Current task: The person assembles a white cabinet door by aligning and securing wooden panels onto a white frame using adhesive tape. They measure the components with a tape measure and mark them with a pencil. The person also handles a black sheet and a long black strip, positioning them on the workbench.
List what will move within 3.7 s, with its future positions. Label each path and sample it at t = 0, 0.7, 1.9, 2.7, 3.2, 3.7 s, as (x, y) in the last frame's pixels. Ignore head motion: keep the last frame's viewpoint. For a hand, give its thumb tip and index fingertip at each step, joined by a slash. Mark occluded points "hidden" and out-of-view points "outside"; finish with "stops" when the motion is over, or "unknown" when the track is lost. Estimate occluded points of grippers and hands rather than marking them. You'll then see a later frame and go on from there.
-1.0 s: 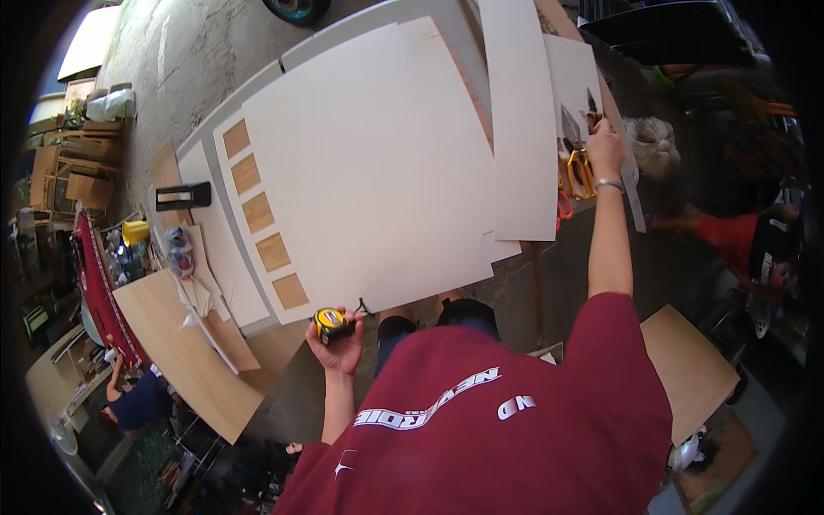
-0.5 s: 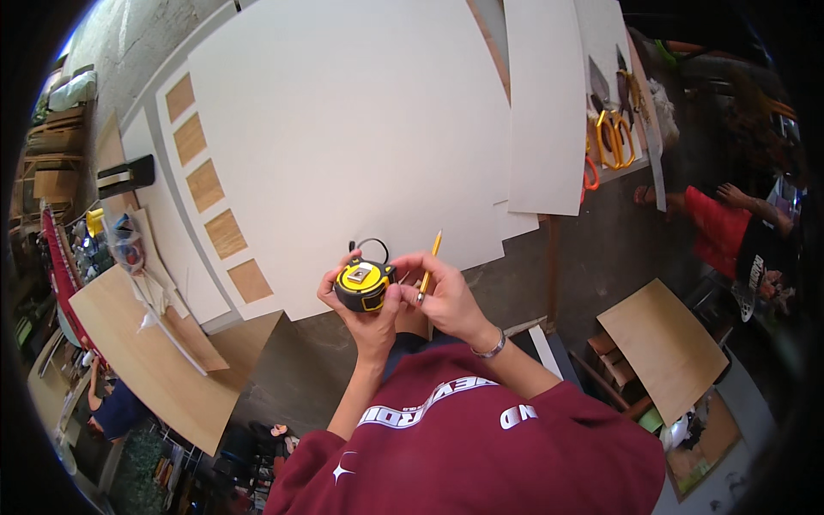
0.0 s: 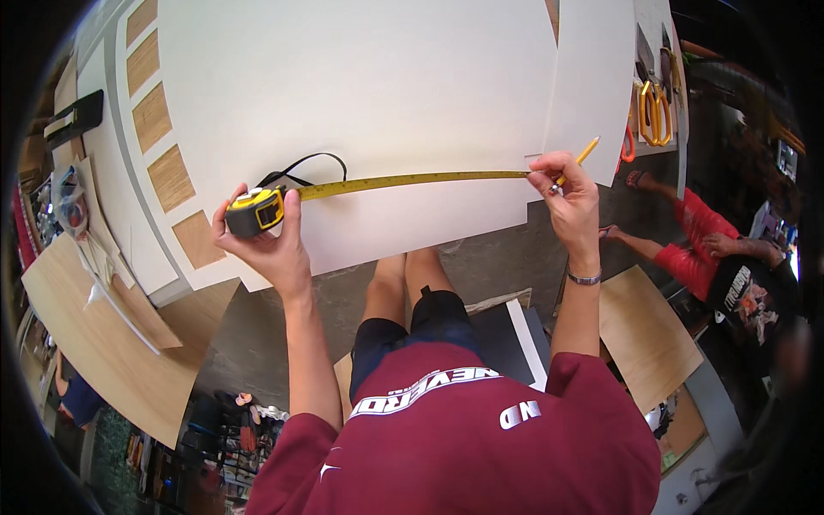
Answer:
yellow and black tape measure: (256, 211) (280, 218) (308, 212) (314, 211) stops
yellow pencil: (577, 164) (555, 183) (454, 204) (454, 203) (453, 204) (466, 199)
left hand: (294, 195)/(233, 199) (313, 196)/(255, 205) (345, 193)/(281, 200) (351, 193)/(287, 200) stops
right hand: (531, 173)/(533, 164) (541, 198)/(534, 163) (445, 190)/(445, 176) (436, 190)/(430, 193) (435, 190)/(431, 193) (451, 188)/(445, 189)

